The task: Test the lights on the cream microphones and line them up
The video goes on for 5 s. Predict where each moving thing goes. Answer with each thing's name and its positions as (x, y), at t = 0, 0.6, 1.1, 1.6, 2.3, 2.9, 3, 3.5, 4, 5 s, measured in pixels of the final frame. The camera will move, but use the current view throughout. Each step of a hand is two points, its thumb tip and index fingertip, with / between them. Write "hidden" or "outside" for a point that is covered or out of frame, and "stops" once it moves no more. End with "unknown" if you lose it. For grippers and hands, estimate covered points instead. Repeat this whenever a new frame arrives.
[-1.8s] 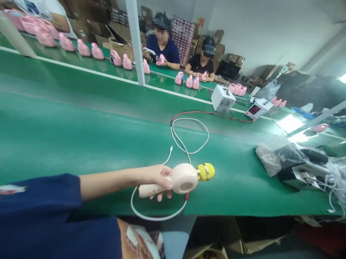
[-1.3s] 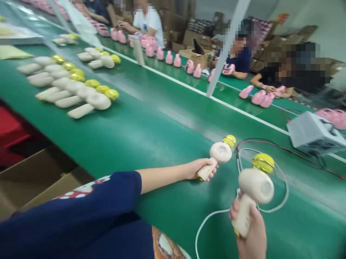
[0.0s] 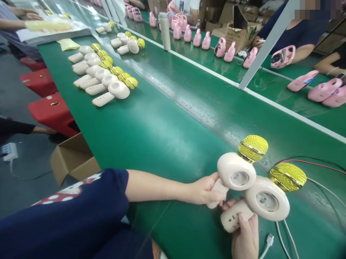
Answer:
cream microphone with gold head: (262, 201) (268, 205) (270, 203) (274, 204) (272, 210) (267, 207) (267, 205) (257, 203) (258, 197) (257, 196)
left hand: (227, 199)/(228, 185) (226, 196)/(228, 191) (225, 205)/(227, 188) (226, 198)/(229, 192) (218, 182)/(226, 199) (220, 185)/(229, 198) (223, 187)/(231, 198) (217, 180)/(235, 193) (223, 179)/(235, 190) (216, 184)/(223, 182)
right hand: (241, 210)/(241, 200) (267, 230)/(247, 209) (250, 216)/(247, 204) (253, 219)/(248, 204) (275, 235)/(254, 216) (269, 228)/(250, 209) (264, 223)/(248, 205) (271, 226)/(245, 205) (254, 213)/(239, 200) (277, 246)/(241, 206)

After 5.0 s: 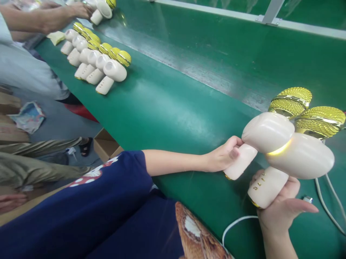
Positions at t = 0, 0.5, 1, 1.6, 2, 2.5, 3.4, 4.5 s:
cream microphone with gold head: (263, 137) (249, 144) (255, 154) (253, 146) (241, 138) (248, 138) (250, 141) (251, 142)
cream microphone with gold head: (293, 160) (288, 161) (304, 174) (296, 165) (281, 165) (285, 164) (308, 172) (304, 165)
left hand: (238, 151)/(244, 150) (250, 157)/(261, 168) (254, 149)/(292, 178) (246, 161)/(260, 161) (235, 151)/(245, 156) (245, 162)/(248, 156) (238, 182)/(251, 160) (244, 178)/(251, 159)
right hand: (327, 212)/(269, 171) (301, 184)/(265, 173) (335, 199)/(293, 174) (290, 178)/(273, 167) (270, 186)/(258, 172) (271, 181)/(259, 169) (256, 192)/(267, 170) (263, 185)/(271, 167)

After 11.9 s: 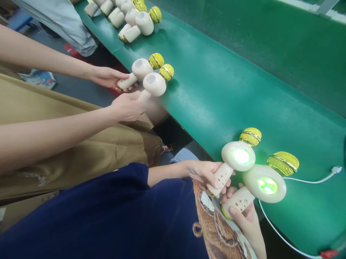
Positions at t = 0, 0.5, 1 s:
left hand: (218, 190)/(234, 177) (224, 191)/(233, 175) (225, 181)/(229, 176)
right hand: (231, 205)/(238, 187) (239, 201)/(244, 181) unknown

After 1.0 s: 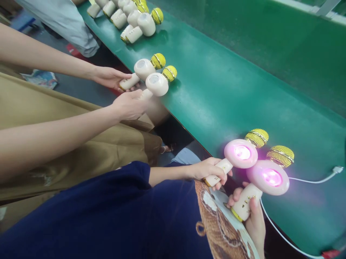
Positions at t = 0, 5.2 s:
cream microphone with gold head: (237, 158) (231, 165)
left hand: (226, 181)/(231, 175) (213, 191)/(232, 179)

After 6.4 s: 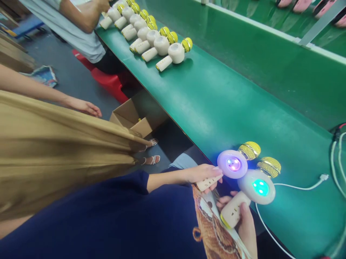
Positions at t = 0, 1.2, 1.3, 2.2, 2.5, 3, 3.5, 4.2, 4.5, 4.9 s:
cream microphone with gold head: (228, 168) (255, 138) (255, 138) (314, 137) (314, 144) (304, 129) (299, 129) (294, 129) (292, 130) (287, 115)
cream microphone with gold head: (252, 191) (268, 162) (267, 162) (291, 166) stops
white charging cable: (336, 180) (336, 180) (336, 180) outside outside outside outside outside outside outside
left hand: (225, 173)/(221, 182) (260, 152)/(252, 151) (259, 152)/(251, 151) (326, 142)/(327, 154) (327, 151)/(324, 164) (322, 153)/(304, 145) unknown
right hand: (242, 202)/(232, 196) (259, 166)/(251, 173) (266, 169)/(258, 183) (316, 200)/(283, 205) (317, 194)/(285, 203) (305, 181)/(271, 184) (296, 182)/(262, 176) (291, 179)/(258, 174) (286, 178)/(256, 173) (284, 179)/(256, 179)

